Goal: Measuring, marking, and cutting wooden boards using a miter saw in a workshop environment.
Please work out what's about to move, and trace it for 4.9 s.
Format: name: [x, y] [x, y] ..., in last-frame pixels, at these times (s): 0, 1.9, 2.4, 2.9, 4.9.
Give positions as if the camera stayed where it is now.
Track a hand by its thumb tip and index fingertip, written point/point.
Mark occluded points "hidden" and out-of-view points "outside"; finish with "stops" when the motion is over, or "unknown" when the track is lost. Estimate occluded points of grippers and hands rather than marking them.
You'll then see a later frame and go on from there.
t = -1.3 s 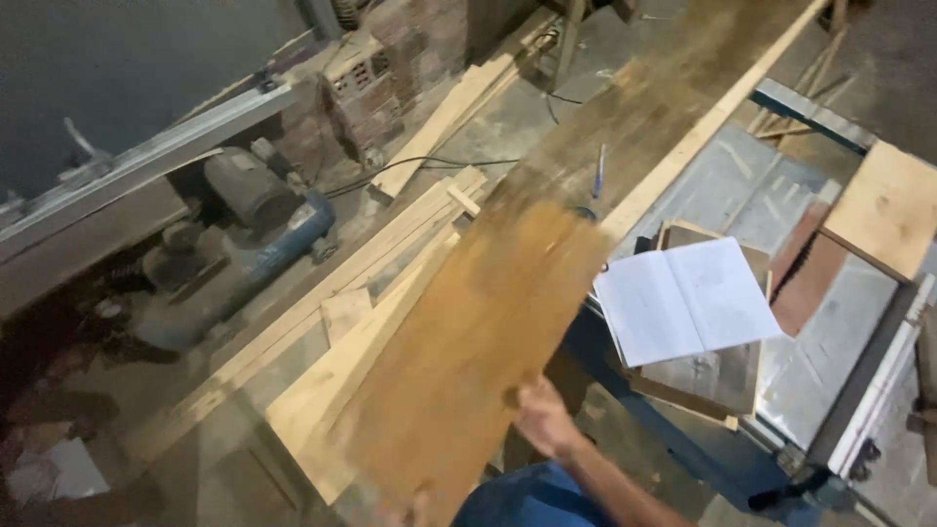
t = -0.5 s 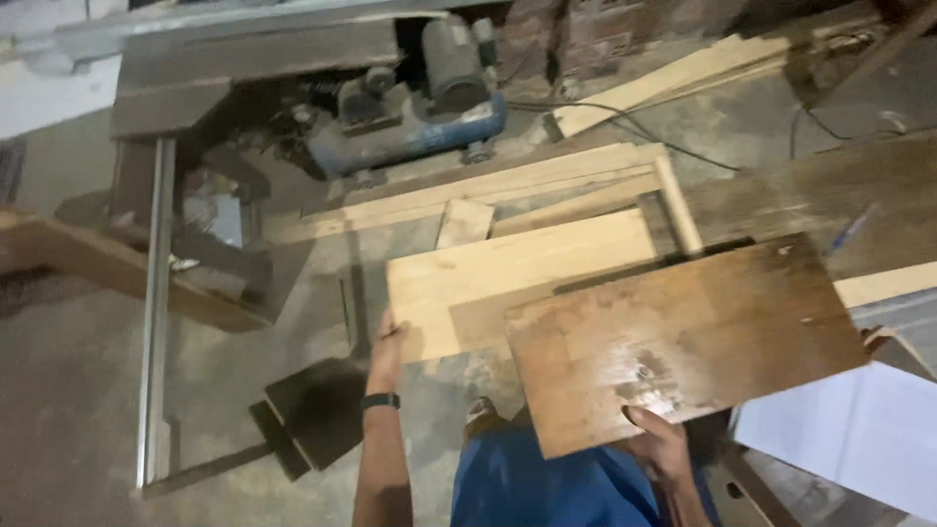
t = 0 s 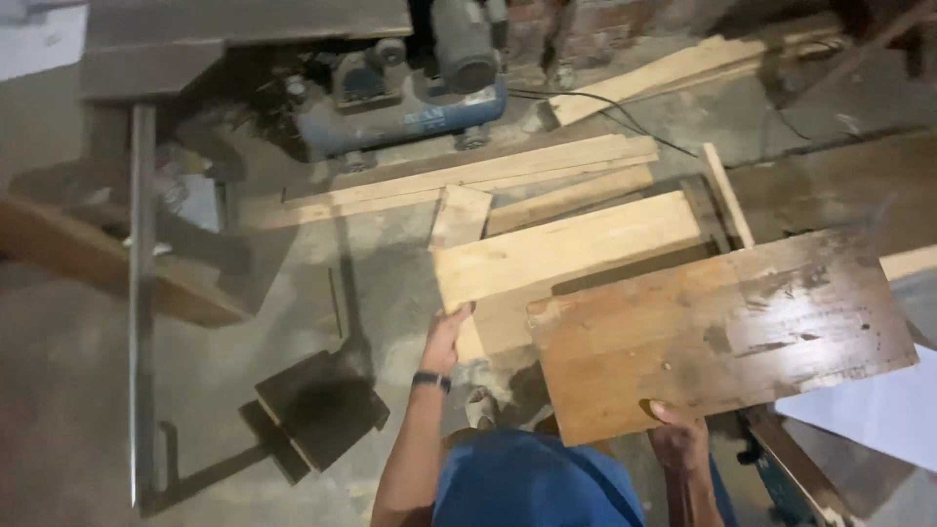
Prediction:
dark brown wooden board: [720, 337] outside outside outside outside
pale wooden board: [564, 263] hidden hidden outside outside
right hand: [656, 402]/[658, 377] outside outside outside outside

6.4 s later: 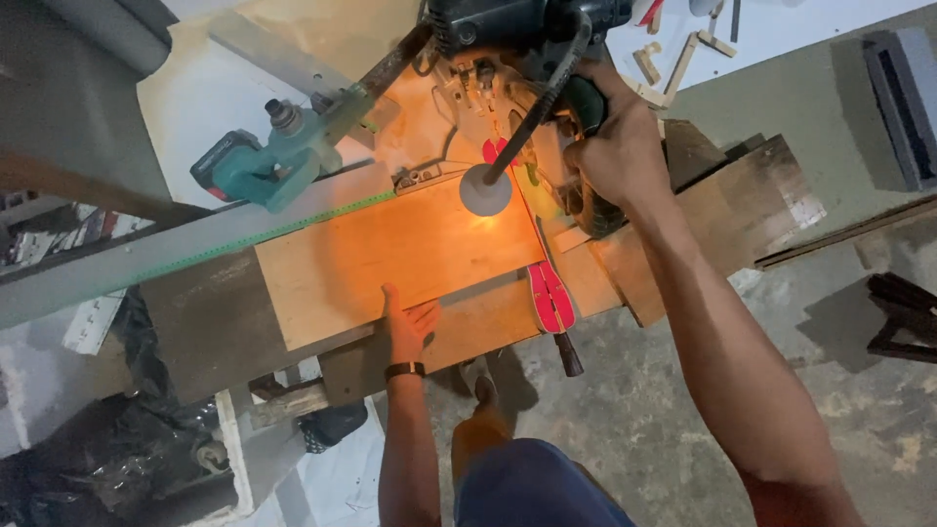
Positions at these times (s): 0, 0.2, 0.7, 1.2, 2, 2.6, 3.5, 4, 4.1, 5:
miter saw with black motor head: [539, 41] [542, 45] [543, 42] [556, 80] [575, 175] [579, 160] [586, 190] stops
left hand: [383, 290]/[398, 291] [419, 295]/[415, 316] [437, 299]/[441, 242] [434, 293]/[428, 240] [428, 290]/[424, 240] [431, 289]/[424, 238] [420, 283]/[410, 239] stops
right hand: [575, 152]/[559, 67] [570, 136]/[562, 77] [579, 165]/[566, 99] [595, 228]/[583, 170] [583, 323]/[599, 292] [580, 323]/[594, 285] [607, 365]/[616, 312] [594, 357]/[641, 306] [595, 360]/[641, 306] [588, 340]/[625, 300]

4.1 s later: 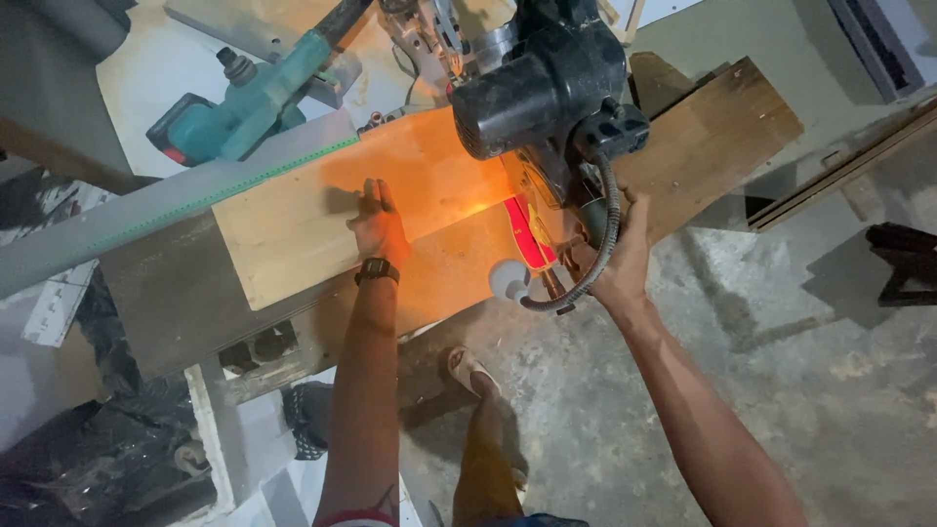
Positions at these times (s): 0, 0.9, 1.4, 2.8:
miter saw with black motor head: [553, 102] [555, 113] [538, 89] [503, 12]
right hand: [577, 245]/[618, 177] [572, 245]/[603, 185] [558, 221]/[590, 157] [511, 134]/[534, 74]

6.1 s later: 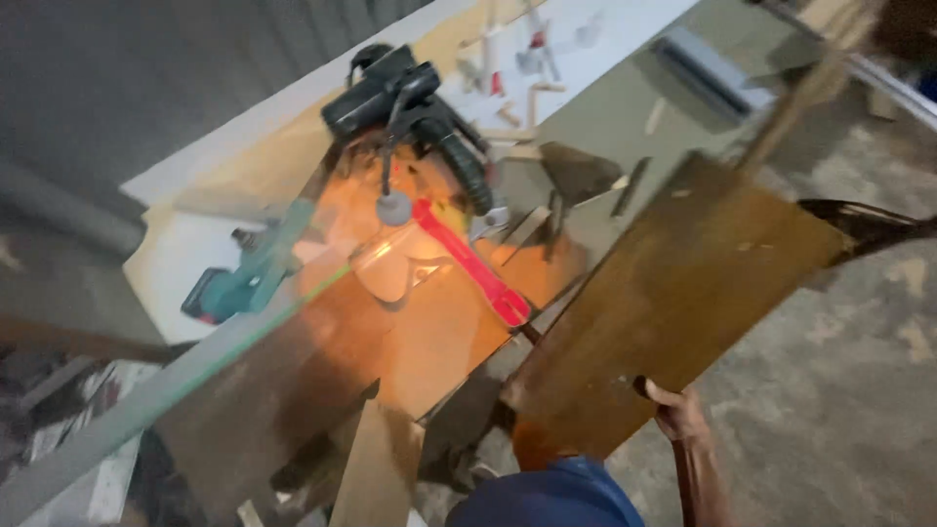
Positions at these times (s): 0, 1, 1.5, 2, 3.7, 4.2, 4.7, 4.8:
dark brown wooden board: [666, 307] [498, 381] [350, 403] [423, 370] [328, 323] [343, 313] [291, 278] [291, 278]
right hand: [645, 383]/[647, 344] [598, 406]/[600, 388] [416, 352]/[413, 346] [507, 350]/[493, 334] [388, 311]/[376, 322] [372, 302]/[376, 289] [426, 429]/[420, 439] [422, 428]/[415, 440]

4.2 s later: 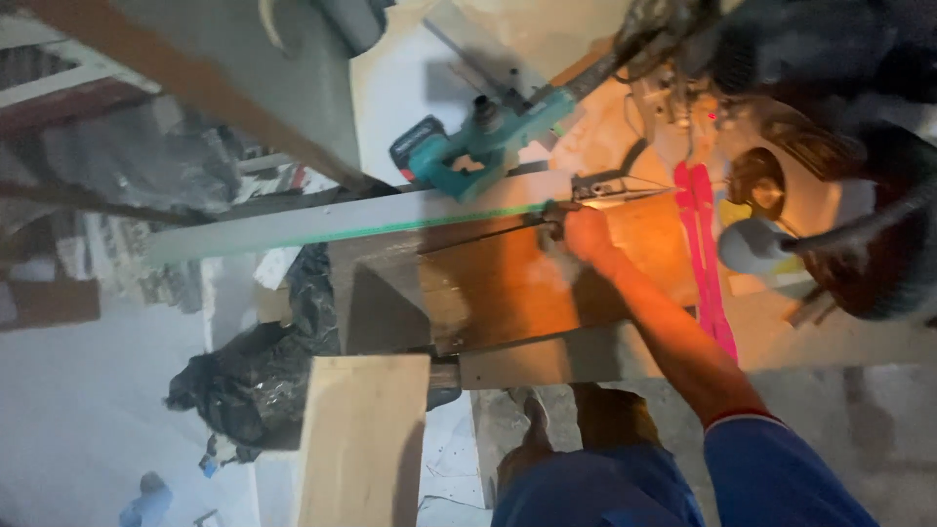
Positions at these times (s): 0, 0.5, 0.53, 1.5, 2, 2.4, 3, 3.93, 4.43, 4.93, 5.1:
dark brown wooden board: [553, 278] [573, 276] [573, 276] [573, 276] [573, 276] [573, 276] hidden hidden hidden [585, 386] [582, 369]
pale wooden board: hidden [380, 325] [390, 317] [530, 289] [544, 289] [548, 279] [546, 261] [539, 264] [542, 329] [549, 298] [542, 285]
right hand: [557, 243]/[566, 230] [559, 427]/[538, 416] [558, 428]/[537, 420] [666, 289]/[696, 276] [669, 274]/[697, 267] [674, 280]/[701, 270] [677, 265]/[697, 260] [668, 275]/[679, 277] [683, 361]/[686, 375] [722, 315]/[710, 297] [683, 316]/[692, 295]

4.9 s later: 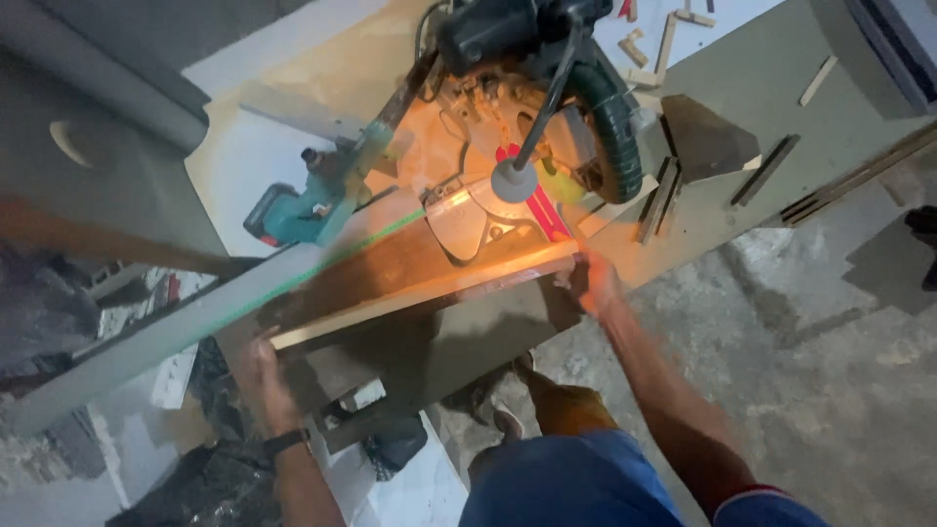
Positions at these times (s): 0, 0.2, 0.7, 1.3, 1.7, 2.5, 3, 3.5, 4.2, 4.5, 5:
pale wooden board: [425, 297] [417, 290] [442, 306] [441, 261] [437, 266] [434, 262] [435, 260] stops
left hand: [262, 337]/[265, 322] [261, 334]/[272, 327] [303, 376]/[305, 356] [331, 322]/[293, 320] [383, 362]/[332, 348] [378, 357]/[330, 342] [356, 334]/[333, 337] [358, 334]/[342, 334] [347, 338]/[335, 337] [348, 337]/[337, 330] [374, 335]/[331, 322]
right hand: [574, 257]/[561, 247] [548, 270]/[549, 250] [530, 247]/[553, 254] [566, 237]/[590, 219] [546, 257]/[569, 234] [518, 254]/[517, 268] [541, 240]/[559, 222] [545, 236]/[568, 221] [541, 244]/[575, 224] [537, 246]/[561, 234] [531, 250]/[567, 243]

